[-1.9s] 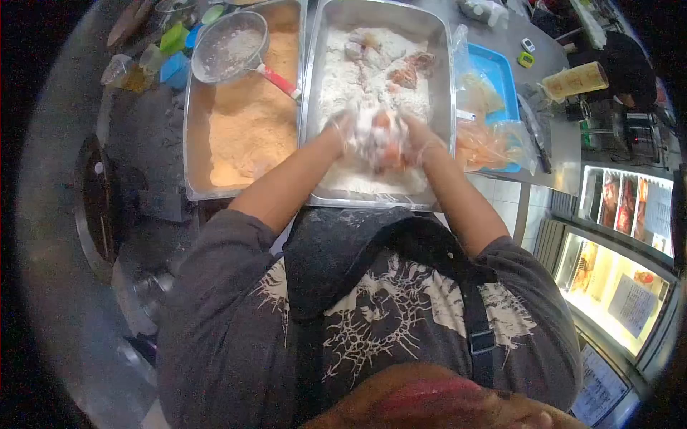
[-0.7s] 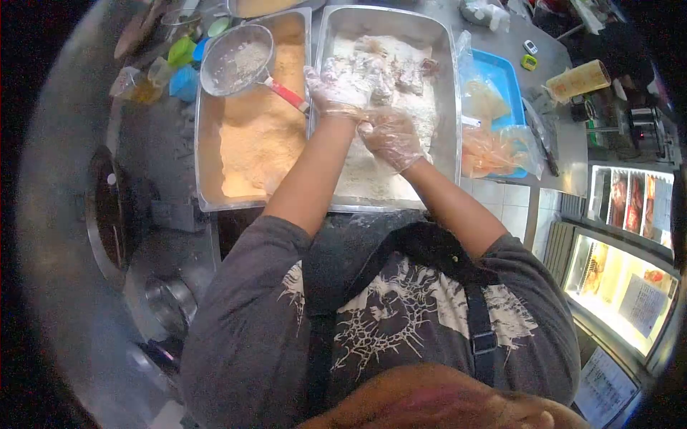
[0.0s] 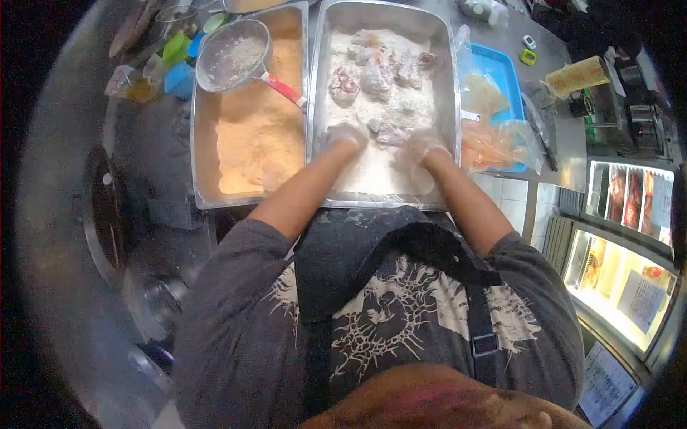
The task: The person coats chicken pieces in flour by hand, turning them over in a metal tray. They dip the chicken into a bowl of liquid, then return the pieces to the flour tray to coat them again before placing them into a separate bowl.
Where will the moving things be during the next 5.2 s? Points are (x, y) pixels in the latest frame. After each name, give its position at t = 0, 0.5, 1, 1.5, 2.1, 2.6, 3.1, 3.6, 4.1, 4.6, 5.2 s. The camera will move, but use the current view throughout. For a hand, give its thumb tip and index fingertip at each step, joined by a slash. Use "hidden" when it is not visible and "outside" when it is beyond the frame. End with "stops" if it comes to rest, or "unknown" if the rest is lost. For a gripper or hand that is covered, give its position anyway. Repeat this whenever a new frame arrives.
bunch of floured chicken pieces: (375, 80) (375, 80) (382, 79) (379, 52) (382, 65) (380, 109) (380, 86) (384, 66) (386, 82) (381, 77) (390, 78)
left hand: (365, 131)/(349, 124) (367, 110)/(373, 117) (387, 95)/(387, 79) (372, 50)/(362, 41) (375, 63)/(372, 65) (369, 99)/(374, 100) (397, 155)/(384, 154) (382, 85)/(360, 56) (373, 91)/(377, 72) (370, 86)/(356, 69) (369, 73)/(371, 82)
right hand: (398, 153)/(407, 152) (388, 118)/(387, 125) (378, 106)/(384, 96) (395, 60)/(401, 57) (400, 82)/(397, 75) (389, 122)/(391, 116) (390, 158)/(389, 156) (388, 87)/(395, 65) (408, 82)/(408, 70) (401, 95)/(403, 81) (408, 94)/(407, 89)

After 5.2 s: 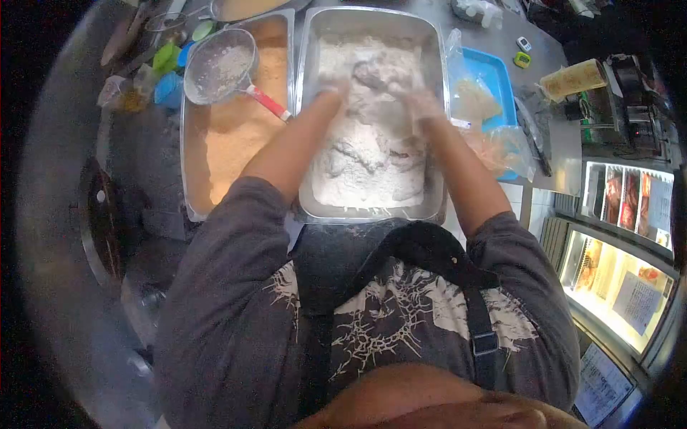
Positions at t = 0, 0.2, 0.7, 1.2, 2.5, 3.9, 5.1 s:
bunch of floured chicken pieces: (378, 86) (375, 81) (375, 86) (375, 125) (378, 74) (374, 143) (376, 96)
left hand: (355, 82)/(358, 91) (360, 139)/(352, 143) (353, 108)/(357, 114) (362, 112)/(368, 122) (366, 54)/(348, 40) (370, 135)/(359, 127) (349, 75)/(362, 87)
right hand: (395, 103)/(395, 98) (392, 158)/(392, 145) (398, 109)/(396, 116) (385, 106)/(365, 113) (390, 64)/(399, 57) (386, 150)/(388, 146) (400, 100)/(385, 105)

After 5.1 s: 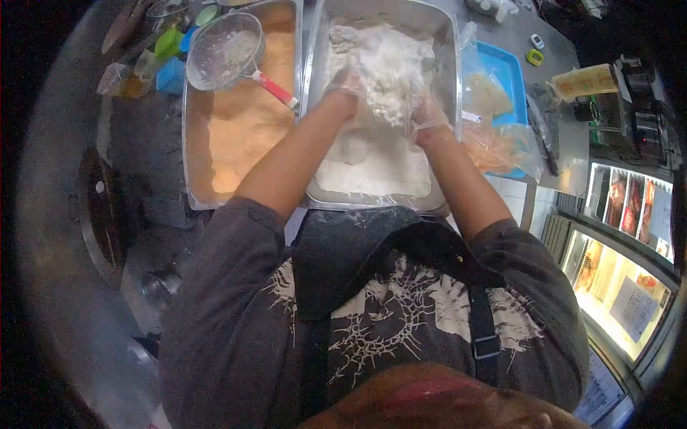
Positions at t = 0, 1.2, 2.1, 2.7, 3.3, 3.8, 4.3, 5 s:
bunch of floured chicken pieces: (386, 86) (375, 64) (385, 89) (377, 83) (378, 75) (378, 64) (381, 139) (379, 152)
left hand: (361, 63)/(373, 76) (364, 58)/(358, 49) (366, 95)/(363, 88) (363, 89)/(359, 79) (373, 76)/(367, 56) (359, 82)/(355, 70) (371, 129)/(361, 107) (361, 137)/(353, 134)
right hand: (412, 91)/(396, 96) (387, 75)/(385, 71) (396, 89)/(401, 83) (386, 79)/(392, 64) (390, 93)/(395, 80) (380, 79)/(392, 77) (405, 154)/(401, 135) (395, 149)/(400, 141)

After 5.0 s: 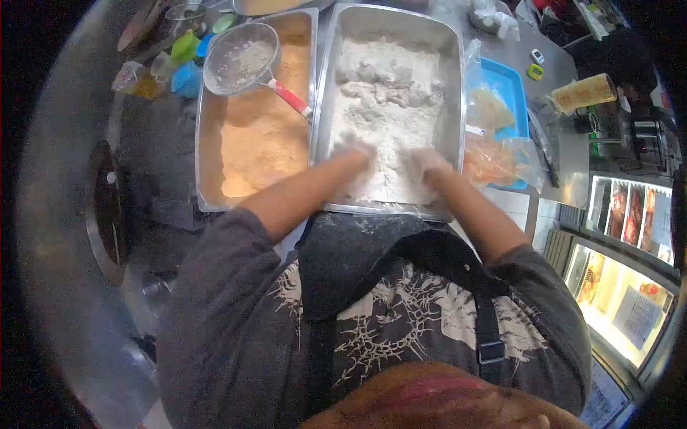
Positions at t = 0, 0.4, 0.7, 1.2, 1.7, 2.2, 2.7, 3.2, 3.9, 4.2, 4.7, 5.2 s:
bunch of floured chicken pieces: (386, 163) (395, 135) (395, 68) (386, 110) (387, 127) (363, 131) (361, 127) (390, 124) (356, 156) (393, 136) (382, 156) (419, 130)
left hand: (370, 148)/(362, 145) (376, 116)/(394, 126) (374, 45)/(376, 54) (376, 127)/(371, 97) (376, 142)/(371, 127) (364, 140)/(350, 128) (357, 131)/(350, 115) (385, 127)/(383, 112) (363, 165)/(356, 154) (412, 153)/(395, 127) (383, 160)/(380, 141) (418, 149)/(426, 132)
right hand: (402, 160)/(407, 153) (422, 117)/(404, 128) (416, 74)/(423, 69) (403, 112)/(405, 100) (403, 127)/(412, 109) (409, 91)/(405, 77) (404, 80)/(402, 77) (397, 97)/(393, 92) (394, 129)/(384, 116) (406, 114)/(390, 106) (414, 108)/(409, 99) (395, 94)/(390, 85)

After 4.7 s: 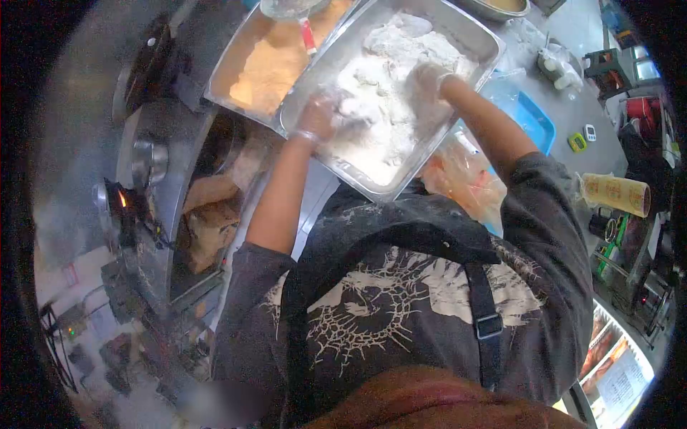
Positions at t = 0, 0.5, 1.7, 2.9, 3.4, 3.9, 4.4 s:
bunch of floured chicken pieces: (349, 113) (388, 101) (385, 125) (354, 111) (350, 96) (353, 110) (357, 103)
left hand: (348, 116)/(354, 99) (379, 118)/(394, 106) (373, 133)/(385, 121) (358, 116)/(359, 95) (363, 102)/(359, 82) (357, 110)/(356, 97) (349, 99)/(348, 86)
right hand: (418, 95)/(421, 86) (379, 59)/(381, 51) (360, 104)/(362, 93) (395, 45)/(408, 39) (386, 79)/(385, 66) (377, 101)/(375, 89) (438, 62)/(440, 59)

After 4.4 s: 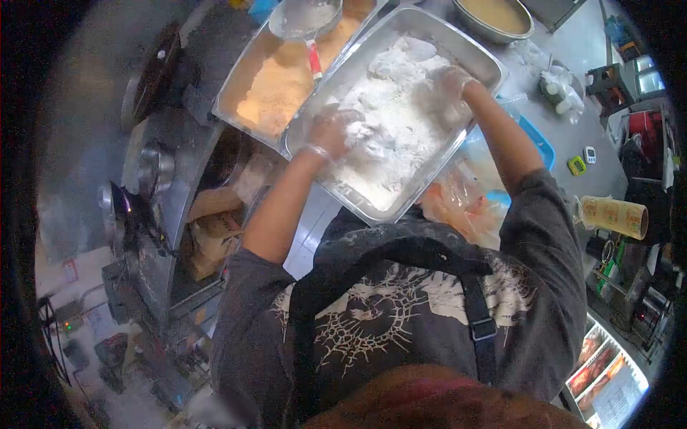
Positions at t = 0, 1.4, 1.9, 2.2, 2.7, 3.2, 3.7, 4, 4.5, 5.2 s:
bunch of floured chicken pieces: (360, 131) (393, 94) (410, 100) (463, 20) (502, 15) (486, 11) (500, 16) (490, 11) stops
large floured chicken piece: (418, 50) (418, 50) (418, 50) (418, 50) (418, 50) (418, 50) (418, 50) (418, 50) (420, 61) (403, 81)
left hand: (352, 127)/(351, 113) (391, 85)/(392, 78) (406, 95)/(411, 73) (470, 13)/outside (508, 18)/(512, 11) outside (494, 13)/(488, 10) (431, 11)/(426, 6) (409, 75)/(410, 57) (394, 60)/(391, 56)
right hand: (441, 88)/(443, 84) (457, 93)/(461, 89) (468, 94)/(467, 96) (467, 95)/(467, 97) (468, 91)/(465, 91) (465, 93)/(463, 92) (467, 95)/(465, 96) (466, 88)/(464, 89) (439, 102)/(443, 84) (415, 118)/(424, 100)

